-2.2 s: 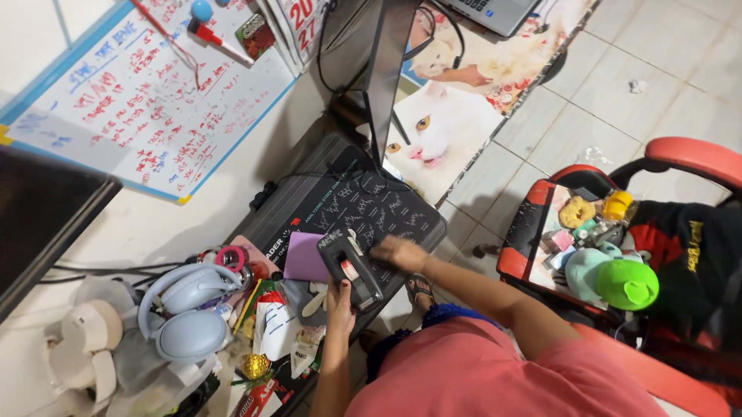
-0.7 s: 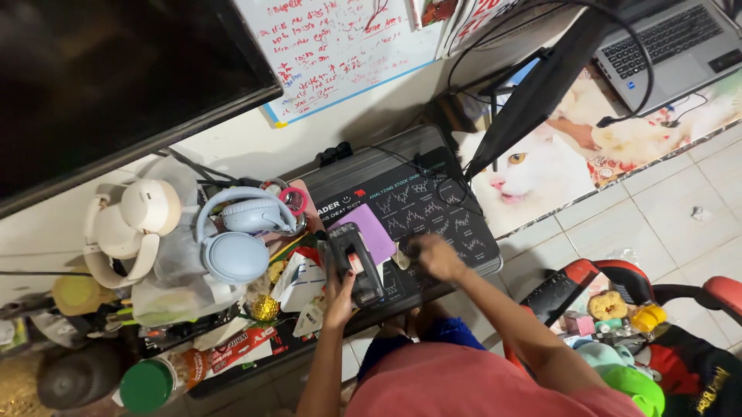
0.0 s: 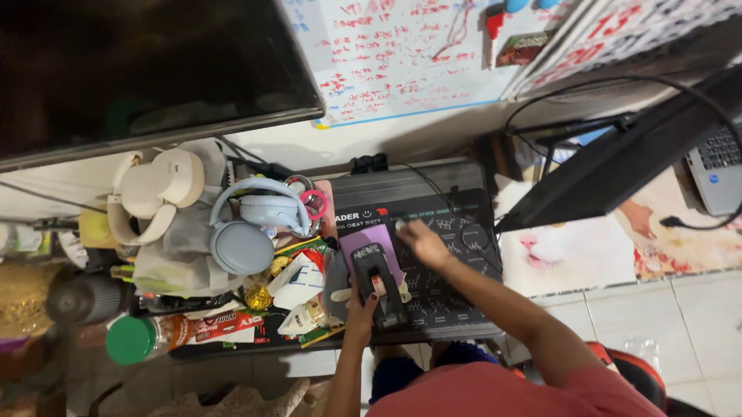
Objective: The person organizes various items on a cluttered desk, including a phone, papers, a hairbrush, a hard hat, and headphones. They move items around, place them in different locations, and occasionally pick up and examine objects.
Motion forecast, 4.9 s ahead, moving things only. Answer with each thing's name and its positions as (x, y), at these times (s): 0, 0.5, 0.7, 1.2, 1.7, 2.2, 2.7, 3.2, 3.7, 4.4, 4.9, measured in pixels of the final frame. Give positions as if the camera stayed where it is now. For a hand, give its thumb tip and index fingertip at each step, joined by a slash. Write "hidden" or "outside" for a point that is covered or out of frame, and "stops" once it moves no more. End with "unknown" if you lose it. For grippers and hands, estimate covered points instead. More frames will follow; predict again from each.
black tape dispenser: (378, 285) (379, 282) (380, 283) (360, 323) outside outside outside (378, 351) (538, 333) (566, 346) (558, 332)
small white wipe: (401, 227) (375, 202) (362, 194) (430, 287) (372, 329) (311, 373) outside (401, 299) (570, 314) (568, 351) (566, 373)
left hand: (375, 293)/(357, 273) (381, 291)/(360, 276) (381, 293)/(358, 279) (357, 338)/(337, 319) outside outside outside (364, 365)/(357, 338) (533, 337)/(518, 302) (565, 352)/(551, 314) (555, 338)/(536, 304)
right hand: (405, 233)/(398, 224) (384, 213)/(374, 209) (377, 198)/(365, 199) (447, 296)/(430, 293) (349, 389)/(344, 390) outside outside/(239, 411) (402, 322)/(396, 302) (575, 338)/(577, 320) (618, 355)/(623, 346) (572, 385)/(590, 366)

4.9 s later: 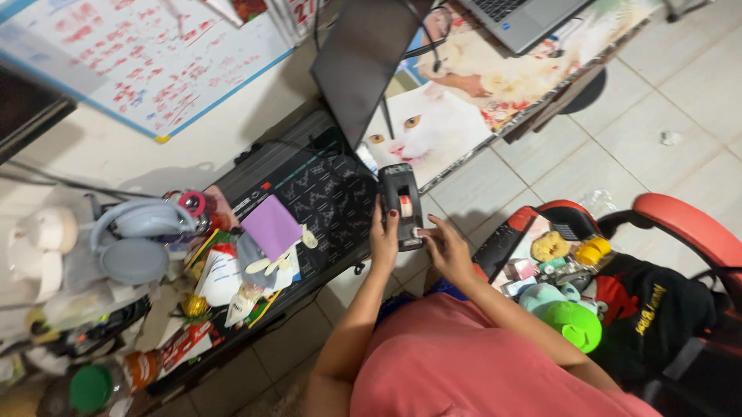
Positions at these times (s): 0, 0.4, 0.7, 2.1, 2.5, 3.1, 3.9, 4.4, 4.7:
black tape dispenser: (401, 206) (402, 206) (414, 212) (422, 230) (430, 222) (439, 197) (432, 199) (445, 150) (451, 98)
small white wipe: (417, 233) (426, 185) hidden (389, 201) (412, 218) (396, 227) (405, 230) (401, 193) (402, 151)
left hand: (394, 212)/(380, 195) (398, 213)/(378, 196) (408, 221)/(390, 200) (380, 202)/(377, 197) (411, 227)/(418, 218) (391, 235)/(397, 225) (404, 237)/(406, 230) (395, 192)/(394, 179) (406, 150)/(405, 139)
right hand: (427, 239)/(429, 216) (437, 197)/(431, 183) (425, 179)/(408, 169) (434, 193)/(403, 207) (443, 189)/(416, 203) (468, 174)/(444, 178) (455, 187)/(443, 185) (463, 129)/(459, 133) (461, 69)/(459, 74)

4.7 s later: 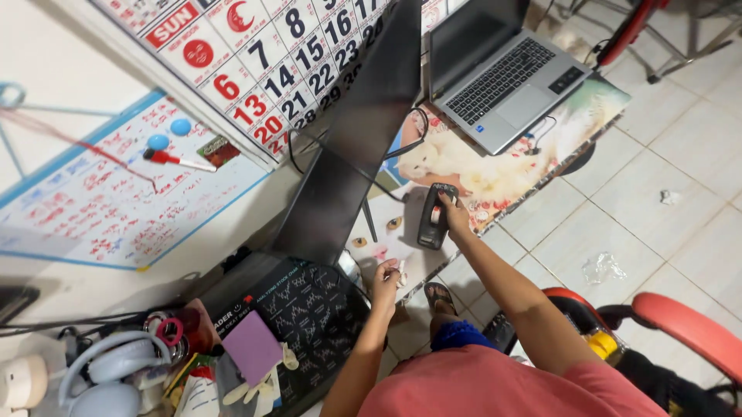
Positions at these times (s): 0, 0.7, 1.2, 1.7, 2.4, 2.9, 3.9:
black tape dispenser: (437, 215) (422, 197) (401, 204) stops
small white wipe: (395, 273) (416, 267) hidden hidden hidden hidden hidden
purple notebook: (252, 347) (252, 347) (252, 347) (261, 378) (258, 365) (335, 325) (312, 320)
crumpled white paper note: hidden hidden hidden hidden hidden (277, 364) (244, 387)
left hand: (399, 272)/(397, 260) (414, 268)/(408, 258) (261, 382)/(267, 374) (250, 405)/(257, 388) (262, 382)/(260, 371) (278, 376)/(257, 359) (253, 416)/(225, 395)
right hand: (441, 192)/(441, 192) (408, 180)/(409, 180) (381, 352)/(372, 348) (263, 367)/(279, 343) (270, 365)/(273, 336) (334, 322)/(341, 312) (262, 365)/(258, 367)

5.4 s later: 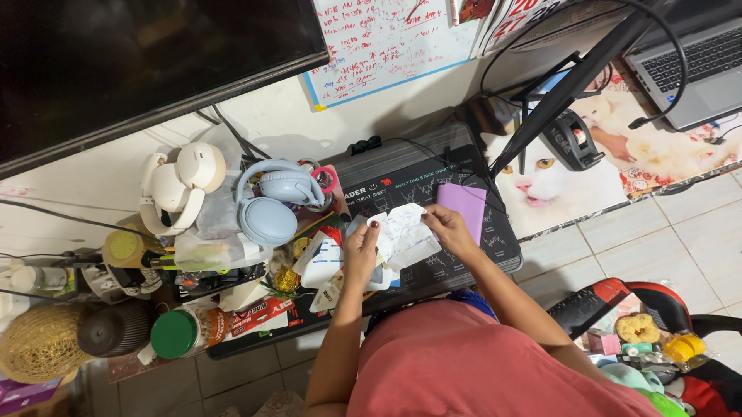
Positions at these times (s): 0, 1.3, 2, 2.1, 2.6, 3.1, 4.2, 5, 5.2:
crumpled white paper note: (403, 235) (600, 221) (693, 211) (699, 209) (702, 203) (704, 203) (711, 204) (692, 194) (707, 191)
left hand: (376, 223)/(384, 235) (566, 197)/(563, 200) (643, 186)/(639, 185) (644, 186)/(640, 184) (641, 181)/(636, 180) (639, 184)/(633, 180) (658, 198)/(641, 176) (635, 186)/(621, 193) (644, 189)/(631, 194)
right hand: (424, 216)/(419, 218) (589, 226)/(576, 218) (628, 228)/(641, 216) (632, 226)/(650, 212) (634, 223)/(665, 206) (649, 231)/(667, 224) (653, 229)/(653, 220) (650, 228)/(659, 209) (666, 233)/(678, 209)

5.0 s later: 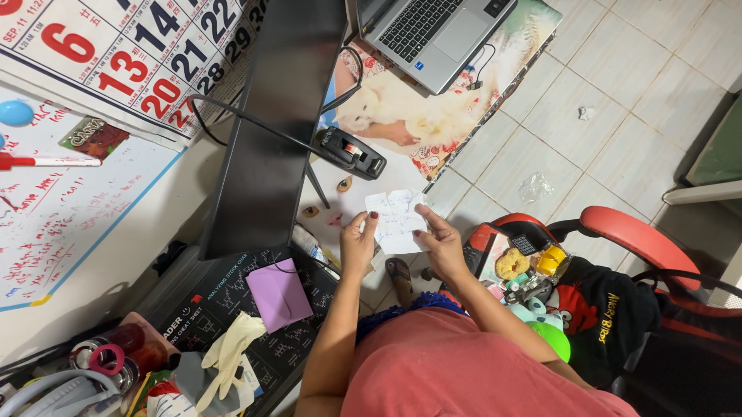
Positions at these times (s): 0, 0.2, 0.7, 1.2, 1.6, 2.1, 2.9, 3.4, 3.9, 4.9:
purple notebook: (279, 294) (279, 294) (279, 294) (279, 294) (279, 294) (283, 320) (368, 269) (348, 194) (344, 204) (344, 204)
crumpled white paper note: (397, 221) (399, 218) (416, 220) (395, 212) (340, 200) (316, 215) (316, 215) hidden hidden hidden
cream latex glove: (231, 352) (231, 352) (231, 352) (231, 352) (231, 352) (231, 352) (231, 352) (231, 352) (226, 397) (236, 411)
small grey cloth: (191, 375) (191, 375) (191, 375) (191, 375) (191, 375) (191, 375) (191, 375) (191, 375) (191, 375) (229, 411)
left hand: (376, 214)/(380, 215) (382, 215)/(386, 213) (401, 225)/(402, 220) (383, 218)/(383, 218) (347, 220)/(336, 215) (305, 308)/(280, 309) (364, 271)/(363, 262) (357, 215)/(340, 204) (270, 344)/(266, 338) (213, 416)/(207, 413)
right hand: (418, 233)/(419, 208) (424, 240)/(428, 203) (427, 226)/(418, 211) (414, 212)/(410, 203) (386, 220)/(389, 213) (309, 311)/(290, 283) (377, 255)/(381, 237) (366, 218)/(358, 208) (301, 326)/(289, 312) (272, 369)/(264, 363)

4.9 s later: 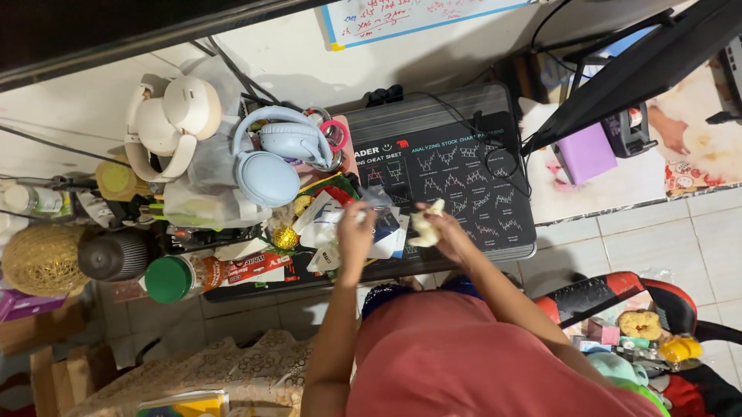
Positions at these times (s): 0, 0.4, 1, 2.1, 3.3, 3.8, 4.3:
cream latex glove: (427, 225) (450, 221) (403, 242) outside (423, 283) (437, 285) hidden
small grey cloth: (415, 220) (464, 212) (401, 215) outside (422, 265) hidden hidden
clear plastic bag: (380, 211) (369, 211) (374, 224) outside outside stops
No More Nails adhesive packet: (328, 256) (328, 256) (328, 256) (328, 256) (328, 256) (438, 228) (461, 228)
white paper with blue marks: (321, 222) (321, 222) (321, 222) (321, 222) (321, 222) (321, 222) (349, 223)
left hand: (375, 213)/(371, 207) (364, 230)/(354, 211) (371, 227)/(372, 221) outside (313, 255)/(307, 258) (403, 276)/(401, 273) (319, 231)/(307, 238)
right hand: (429, 221)/(421, 211) (466, 214)/(458, 204) (394, 222)/(389, 214) outside/(253, 406) (422, 261)/(414, 256) (437, 225)/(424, 226) (453, 245)/(450, 243)

